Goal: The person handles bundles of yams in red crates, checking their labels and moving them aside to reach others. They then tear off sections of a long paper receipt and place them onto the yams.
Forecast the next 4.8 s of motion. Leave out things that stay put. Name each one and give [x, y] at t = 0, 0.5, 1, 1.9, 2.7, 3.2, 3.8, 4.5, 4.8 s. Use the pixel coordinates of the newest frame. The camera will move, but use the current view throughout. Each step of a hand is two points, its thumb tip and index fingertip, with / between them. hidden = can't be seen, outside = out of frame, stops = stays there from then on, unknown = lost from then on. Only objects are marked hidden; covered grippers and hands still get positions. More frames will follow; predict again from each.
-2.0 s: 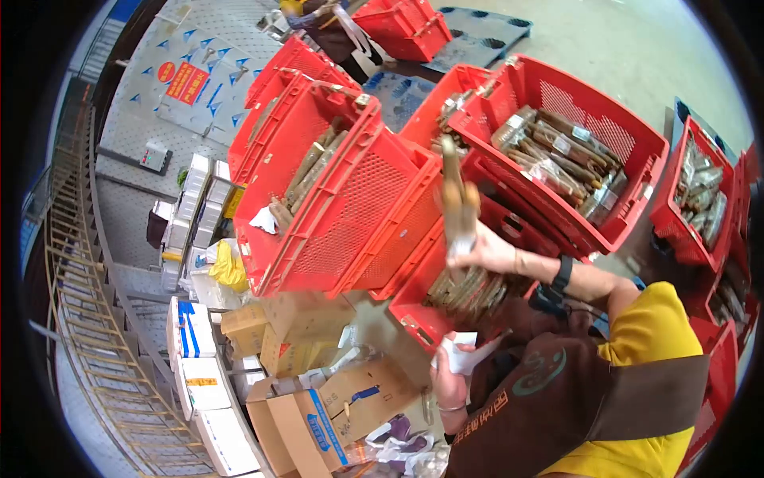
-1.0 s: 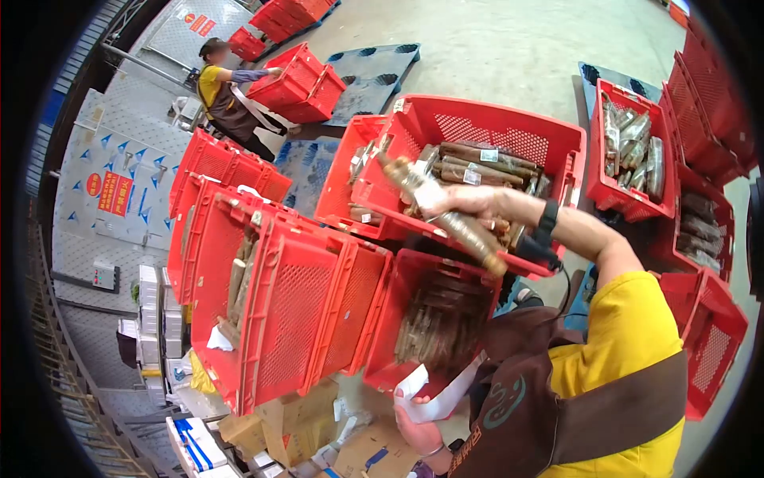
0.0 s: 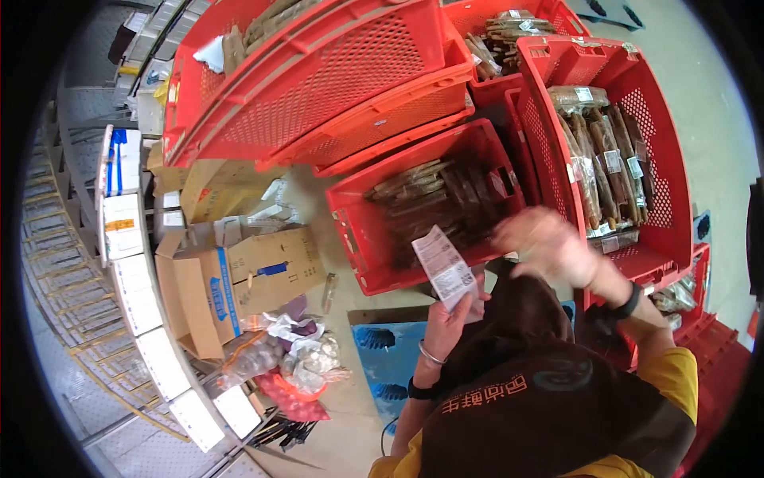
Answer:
wrapped yam bundle: hidden [427, 233] [427, 233] [419, 236] [392, 231] [393, 199] [422, 218] [629, 150] [604, 171]
long white label strip: [448, 270] [406, 326] [424, 309] [415, 312] [349, 348] [350, 347] [346, 348] [395, 325] [370, 344]
small white label: hidden [414, 300] [419, 227] [420, 236] [411, 242] [395, 250] [542, 194] [633, 157] [608, 173]
left hand: [470, 297]/[478, 284] [409, 332]/[425, 325] [433, 323]/[439, 314] [419, 317]/[423, 304] [338, 343]/[361, 330] [336, 342]/[358, 328] [316, 333]/[338, 318] [365, 312]/[385, 296] [354, 329]/[355, 313]
right hand: [530, 256]/[516, 231] [413, 285]/[414, 288] [430, 229]/[420, 225] [422, 244]/[425, 238] [383, 264]/[381, 223] [385, 261]/[388, 214] [450, 194]/[395, 209] [625, 166]/[621, 149] [604, 154]/[607, 155]

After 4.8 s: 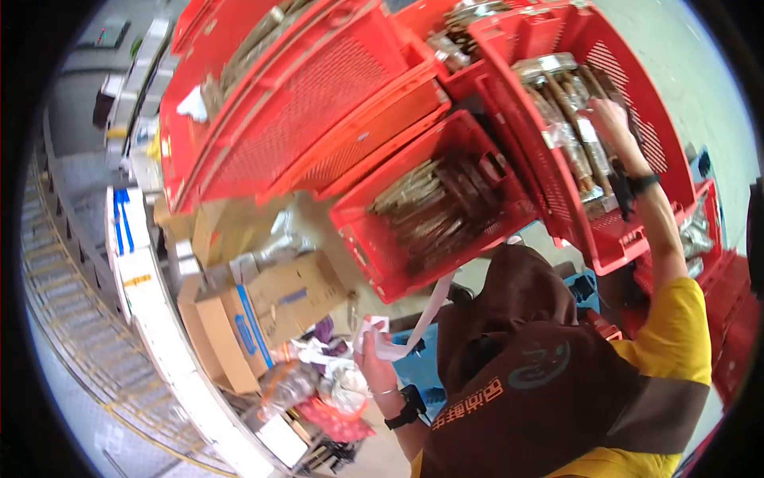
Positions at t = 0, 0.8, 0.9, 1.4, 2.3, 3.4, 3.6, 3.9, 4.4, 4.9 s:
wrapped yam bundle: hidden [423, 241] [423, 241] [423, 241] [423, 241] [423, 241] [423, 241] [432, 232] [424, 216] [424, 216]
long white label strip: [388, 343] [424, 321] [433, 315] [447, 303] [435, 301] [422, 307] [420, 301] [423, 301] stops
small white label: hidden hidden [425, 288] [435, 247] [443, 252] hidden hidden [444, 253] [444, 253] [434, 237]
left hand: [370, 331]/[370, 317] [425, 318]/[436, 312] [433, 316]/[445, 309] [451, 308]/[459, 302] [440, 304]/[449, 299] [416, 310]/[425, 303] [417, 308]/[426, 302] [417, 306]/[426, 300] [423, 302]/[433, 298] [423, 305]/[433, 301]
right hand: [577, 112]/[581, 112] [424, 302]/[425, 305] [423, 277]/[423, 280] [446, 242]/[437, 243] [432, 262]/[426, 252] [441, 253]/[435, 251] [434, 257]/[429, 254] [423, 234]/[420, 231] [434, 245]/[436, 243] [440, 234]/[442, 231]

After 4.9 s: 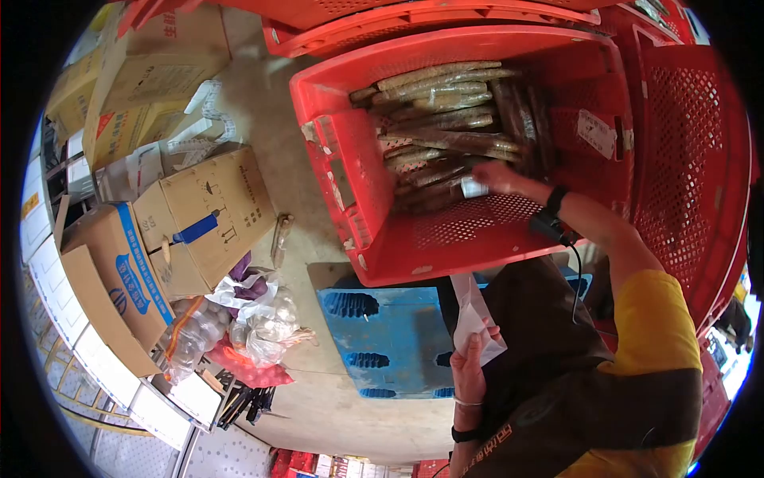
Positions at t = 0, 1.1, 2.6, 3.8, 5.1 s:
wrapped yam bundle: [454, 141] [452, 140] hidden [732, 202] [732, 202]
long white label strip: [475, 324] [474, 328] hidden hidden [516, 332]
small white label: [474, 186] [471, 144] hidden hidden hidden
right hand: [476, 181]/[477, 177] [469, 148]/[462, 131] unknown

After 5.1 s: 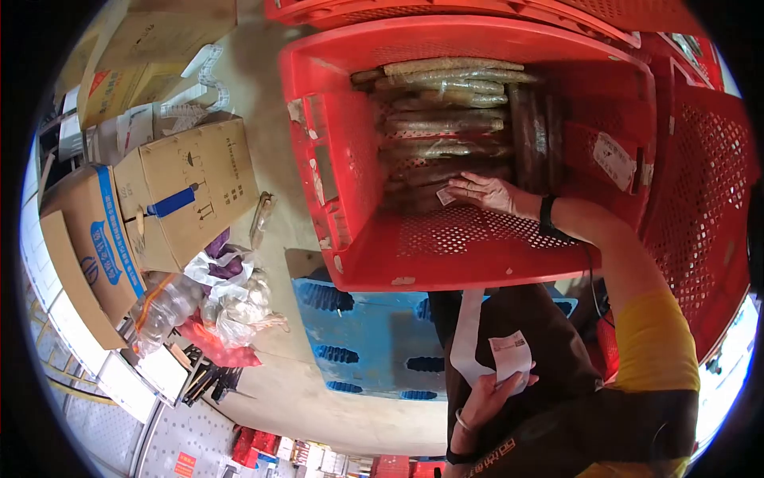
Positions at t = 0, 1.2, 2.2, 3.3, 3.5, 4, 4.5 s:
wrapped yam bundle: [439, 195] [518, 205] hidden hidden [748, 262] [731, 236] [731, 236]
long white label strip: [499, 361] [507, 414] outside outside hidden hidden [486, 458]
small white label: [446, 195] [525, 212] hidden hidden [751, 250] hidden hidden
left hand: [518, 378]/[526, 362] [518, 428]/[532, 400] unknown
right hand: [471, 200]/[457, 192] [544, 256]/[519, 207] unknown

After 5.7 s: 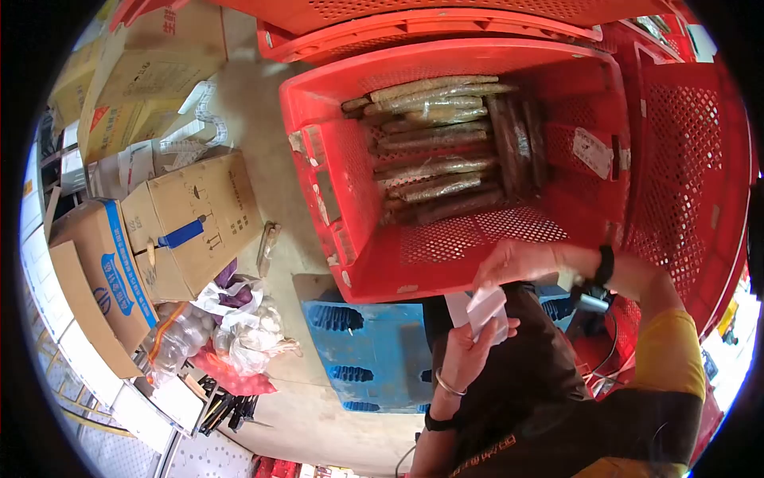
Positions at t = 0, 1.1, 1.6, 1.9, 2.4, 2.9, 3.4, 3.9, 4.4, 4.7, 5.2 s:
wrapped yam bundle: [451, 208] [406, 192] hidden hidden [731, 184] [746, 221] [746, 221] [746, 221] hidden hidden hidden
long white label strip: [477, 317] [493, 321] [526, 470] [640, 477] hidden hidden hidden hidden hidden hidden hidden
left hand: [493, 322]/[501, 307] [513, 333]/[517, 312] [537, 473]/[558, 433] outside/[660, 434] unknown
right hand: [483, 279]/[474, 282] [443, 201]/[422, 174] unknown

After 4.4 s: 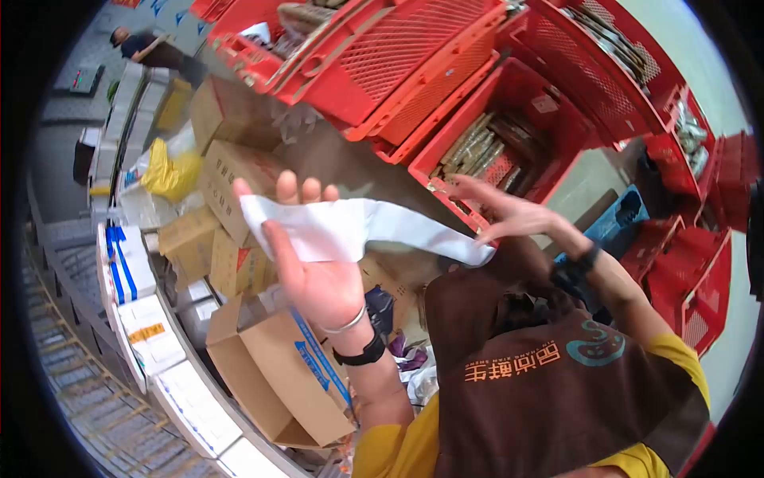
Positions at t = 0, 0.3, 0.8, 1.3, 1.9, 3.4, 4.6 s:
long white label strip: [352, 227] [342, 318] [269, 316] [278, 269] [343, 295] hidden hidden
long printed label strip: hidden hidden hidden [290, 282] [290, 282] [290, 282] [289, 247]
left hand: [255, 233]/[236, 188] [146, 350]/[100, 311] [163, 354]/[162, 344] [264, 278]/[267, 267] [332, 311]/[332, 295] [390, 371]/[391, 363] [297, 240]/[301, 248]
right hand: [482, 242]/[459, 189] [486, 260]/[479, 254] [412, 245]/[411, 246] [348, 303]/[325, 284] [348, 273]/[348, 274] [370, 224]/[371, 220] [309, 242]/[309, 241]

